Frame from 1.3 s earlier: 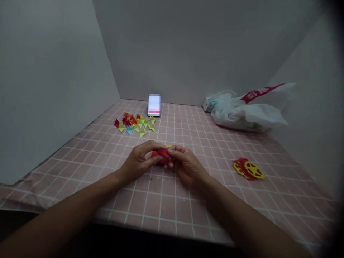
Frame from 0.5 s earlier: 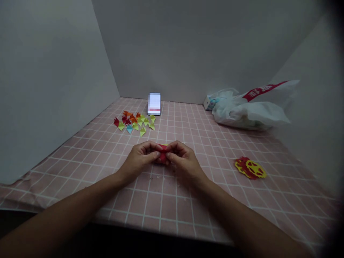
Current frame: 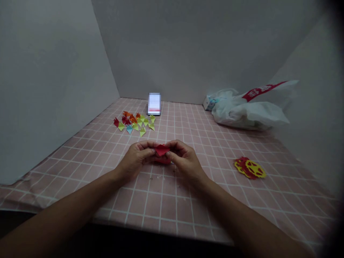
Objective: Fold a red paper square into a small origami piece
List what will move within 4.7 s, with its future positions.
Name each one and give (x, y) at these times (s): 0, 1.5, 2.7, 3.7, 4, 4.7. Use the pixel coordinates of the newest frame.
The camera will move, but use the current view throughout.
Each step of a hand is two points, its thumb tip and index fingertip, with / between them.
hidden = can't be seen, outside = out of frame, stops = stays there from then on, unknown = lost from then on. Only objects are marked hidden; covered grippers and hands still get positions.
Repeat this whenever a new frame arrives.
left hand: (159, 152)/(160, 147) (162, 151)/(162, 151) (163, 152)/(159, 158) (161, 147)/(157, 157) (163, 150)/(160, 158) (166, 155)/(164, 157)
right hand: (165, 154)/(164, 149) (163, 153)/(165, 154) (165, 153)/(166, 160) (162, 154)/(167, 161) (162, 154)/(166, 160) (165, 151)/(167, 158)

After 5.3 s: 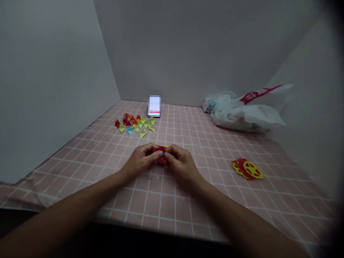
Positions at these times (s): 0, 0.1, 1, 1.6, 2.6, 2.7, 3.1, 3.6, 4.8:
left hand: (163, 153)/(161, 156) (162, 152)/(158, 158) (162, 152)/(159, 153) (162, 151)/(160, 155) (163, 154)/(155, 161) (163, 153)/(157, 158) (161, 151)/(157, 150) stops

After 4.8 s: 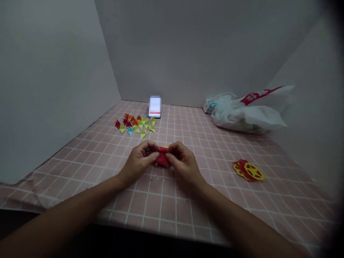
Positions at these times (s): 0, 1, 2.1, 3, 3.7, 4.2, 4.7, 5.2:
left hand: (161, 154)/(159, 150) (160, 154)/(160, 150) (161, 155)/(161, 154) (162, 153)/(161, 154) (161, 154)/(160, 154) (162, 154)/(162, 158) stops

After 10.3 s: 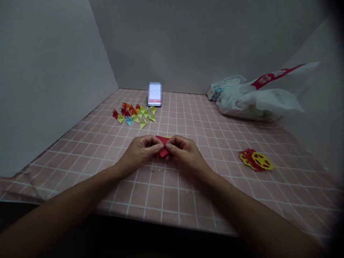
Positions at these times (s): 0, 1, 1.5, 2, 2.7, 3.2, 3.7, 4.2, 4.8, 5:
left hand: (166, 146)/(162, 150) (168, 152)/(167, 145) (165, 144)/(164, 147) (161, 142)/(157, 144) (161, 143)/(156, 145) (161, 142)/(155, 144) (163, 143)/(158, 145) (164, 145)/(160, 147) (168, 147)/(164, 144) (167, 146)/(164, 144)
right hand: (163, 144)/(168, 150) (169, 138)/(171, 142) (166, 141)/(170, 145) (166, 144)/(166, 141) (162, 149)/(161, 151) (165, 150)/(159, 149) (164, 148)/(162, 150) (166, 146)/(166, 148) (168, 143)/(170, 148) (168, 143)/(171, 148)

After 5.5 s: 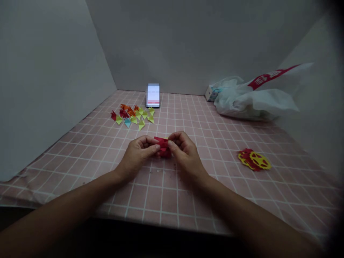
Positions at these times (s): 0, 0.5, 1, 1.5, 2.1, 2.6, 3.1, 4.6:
left hand: (163, 146)/(158, 145) (162, 146)/(157, 146) (163, 146)/(157, 148) (164, 146)/(159, 149) (164, 146)/(162, 148) (164, 148)/(161, 152) (165, 147)/(160, 150) (164, 148)/(164, 151)
right hand: (167, 142)/(169, 142) (162, 147)/(165, 148) (167, 147)/(168, 150) (168, 147)/(170, 150) (166, 149)/(168, 153) (167, 148)/(169, 152) (165, 146)/(166, 147) (165, 147)/(166, 152)

